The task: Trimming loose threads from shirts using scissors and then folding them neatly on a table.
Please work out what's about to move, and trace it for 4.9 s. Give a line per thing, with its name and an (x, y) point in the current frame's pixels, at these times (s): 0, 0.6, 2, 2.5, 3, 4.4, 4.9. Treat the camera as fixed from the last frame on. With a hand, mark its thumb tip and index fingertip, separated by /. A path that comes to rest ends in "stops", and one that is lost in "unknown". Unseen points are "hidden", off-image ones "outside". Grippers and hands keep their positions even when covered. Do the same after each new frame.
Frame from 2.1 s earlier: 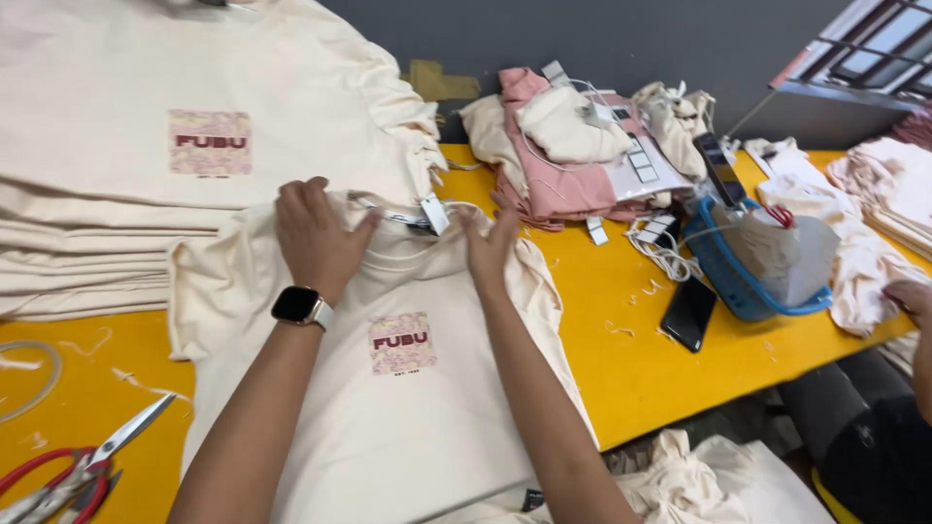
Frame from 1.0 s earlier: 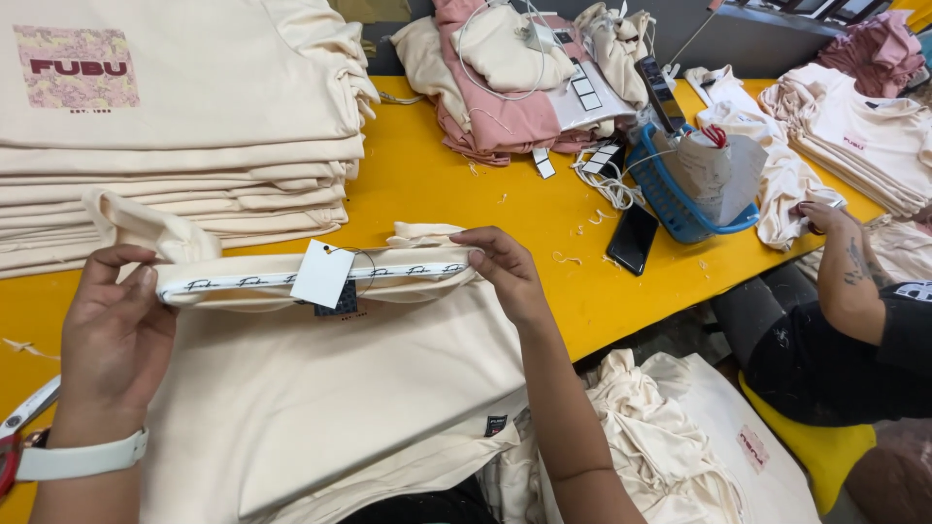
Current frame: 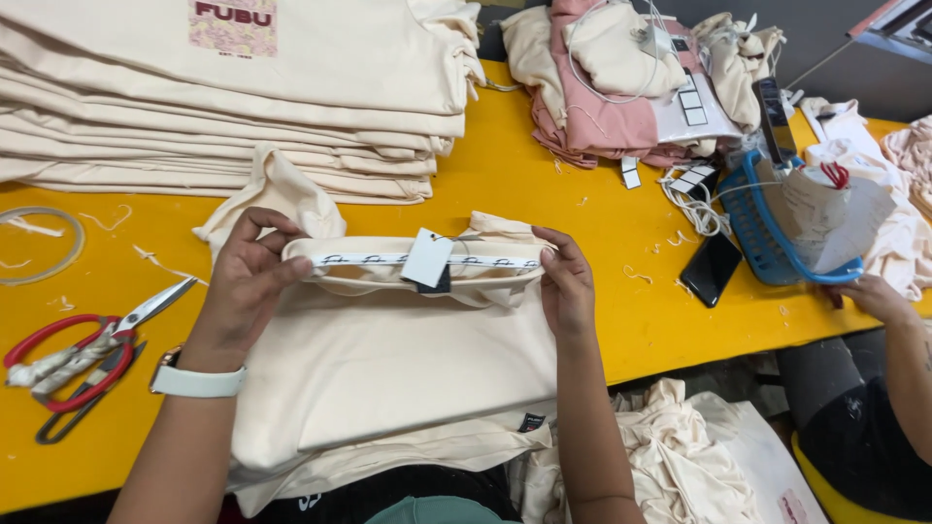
cream FUBU T-shirt: (396, 357) (400, 355) (398, 251) (396, 257) (391, 286) hidden (338, 206)
left hand: (304, 258)/(288, 224) (308, 265)/(281, 233) (321, 39)/(302, 21) (331, 44)/(315, 26) (305, 97)/(315, 80) unknown
right hand: (547, 253)/(539, 230) (536, 261)/(530, 246) (516, 87)/(504, 72) (504, 92)/(507, 88) (553, 163)/(551, 154) (539, 152)/(545, 144) (601, 135)/(602, 120)

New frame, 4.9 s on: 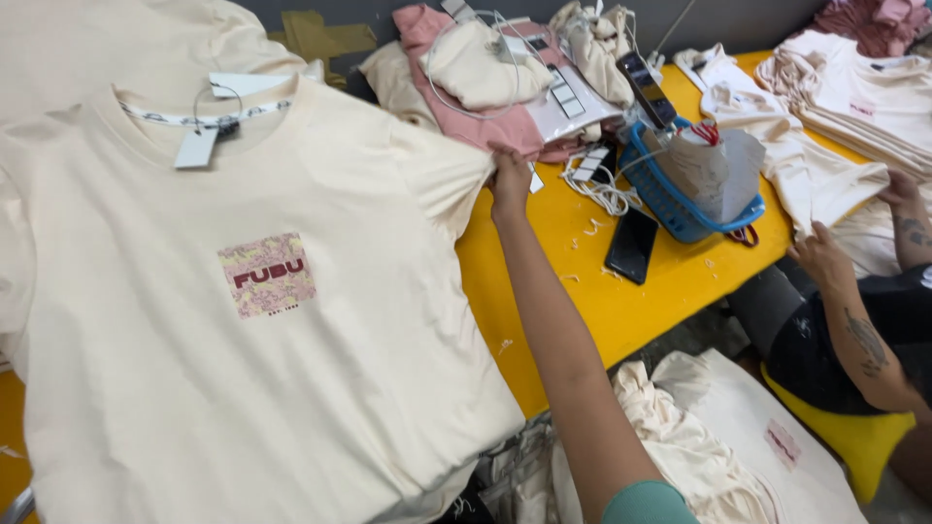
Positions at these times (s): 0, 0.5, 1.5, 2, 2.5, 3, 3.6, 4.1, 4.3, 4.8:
cream FUBU T-shirt: (248, 306) (269, 307) (293, 330) (291, 376) (284, 352) (274, 318) (302, 305) (281, 302) (277, 308) (277, 342)
right hand: (494, 156)/(490, 140) (516, 126)/(515, 111) (508, 412)/(524, 383) (568, 463)/(562, 419) unknown

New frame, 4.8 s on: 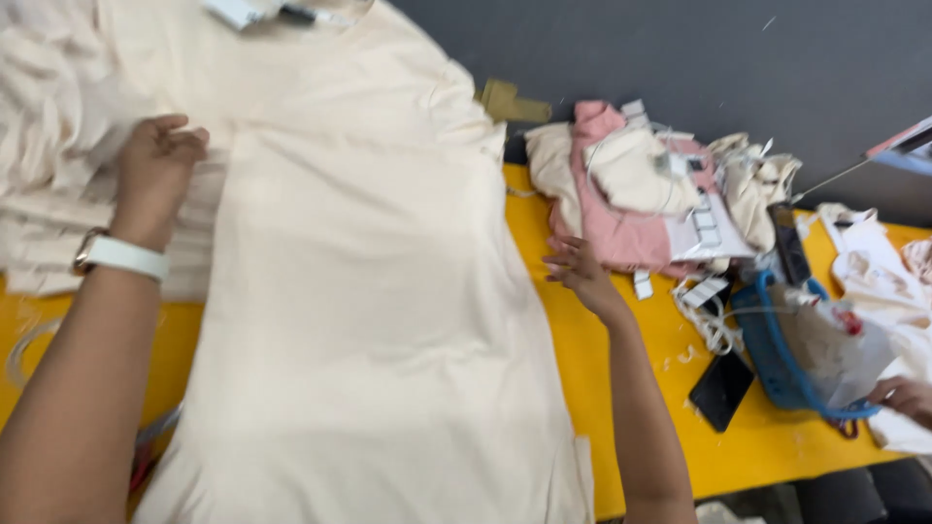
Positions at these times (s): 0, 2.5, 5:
cream FUBU T-shirt: (371, 335) outside outside
right hand: (554, 267)/(559, 245) (29, 505)/outside (647, 119)/(660, 103)

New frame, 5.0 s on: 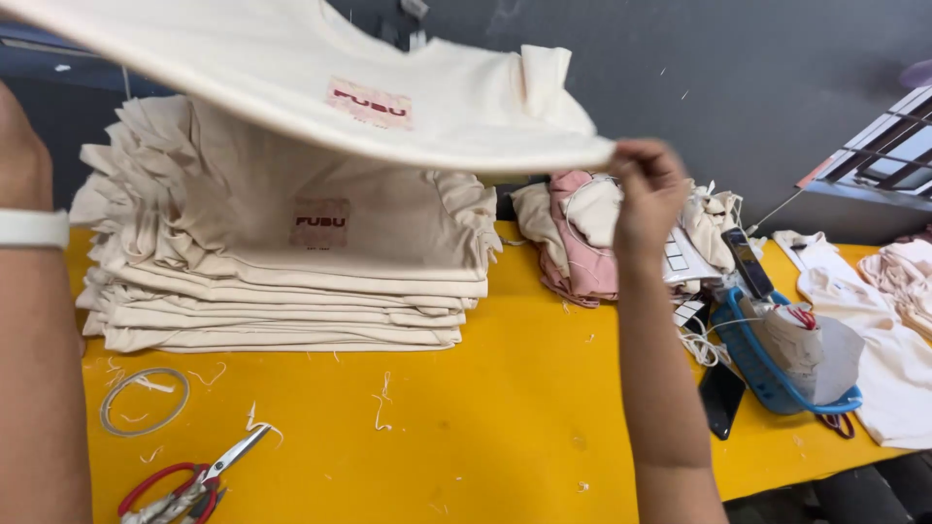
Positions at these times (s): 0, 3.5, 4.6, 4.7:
cream FUBU T-shirt: (342, 87) hidden (290, 235) (290, 235)
cream FUBU T-shirt: hidden outside (423, 428) (425, 424)
left hand: (10, 50)/(33, 39) outside unknown
right hand: (612, 162)/(618, 150) outside (808, 516)/(769, 478) outside/(727, 497)

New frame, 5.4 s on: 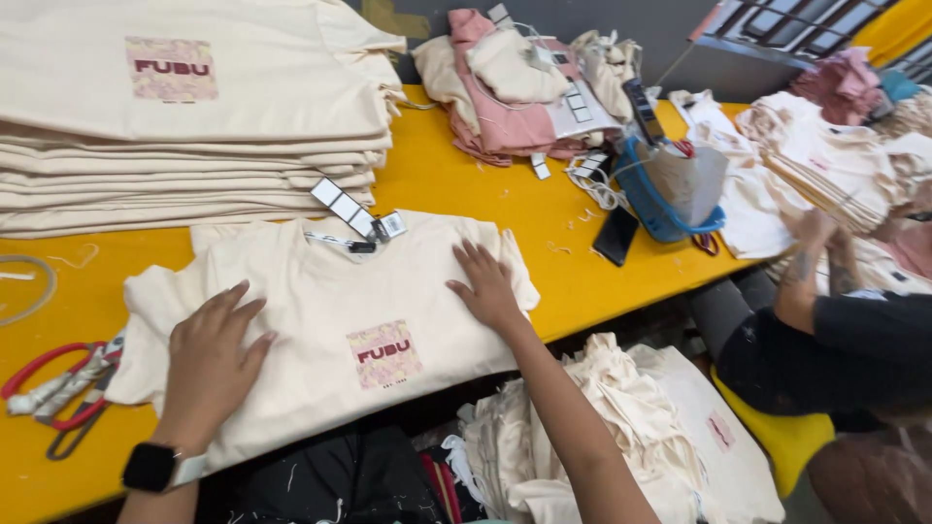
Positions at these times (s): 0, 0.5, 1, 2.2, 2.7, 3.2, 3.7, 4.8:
red-handled scissors: (70, 378) (70, 378) (63, 365) (64, 343) (122, 345) (275, 374) (291, 370) (315, 366)
left hand: (265, 344)/(256, 311) (253, 355)/(238, 319) (119, 392)/(110, 381) (41, 373)/(38, 335) (110, 372)/(93, 348) (257, 390)/(268, 370) (272, 386)/(280, 380) (283, 374)/(293, 374)
right hand: (453, 279)/(460, 244) (430, 261)/(434, 243) (333, 289)/(331, 294) (441, 448)/(443, 455) (381, 384)/(384, 378) (362, 373)/(369, 372) (361, 370)/(368, 367) (372, 371)/(380, 372)

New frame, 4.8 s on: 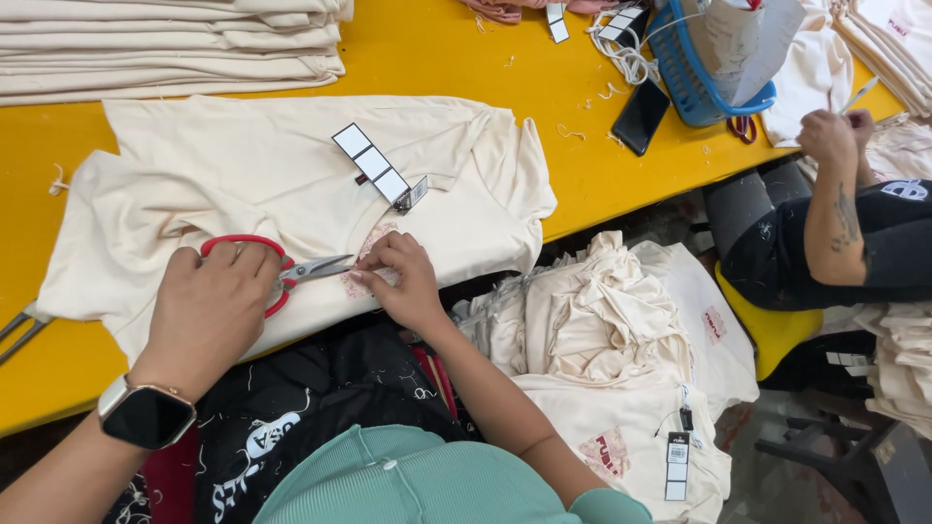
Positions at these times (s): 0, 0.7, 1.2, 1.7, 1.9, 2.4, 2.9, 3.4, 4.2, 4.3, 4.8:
cream FUBU T-shirt: (299, 218) (288, 236) (287, 233) (295, 234) (306, 232) (291, 228) (296, 212) stops
black thread snips: (22, 330) (22, 330) (22, 330) outside (139, 238) (289, 211) (289, 244) (297, 248) (302, 248) stops
right hand: (352, 273)/(360, 274) (419, 332)/(429, 336) (360, 274)/(367, 268) (331, 240)/(348, 233) (320, 265)/(337, 250) (335, 241)/(334, 231) (318, 256)/(321, 220) stops

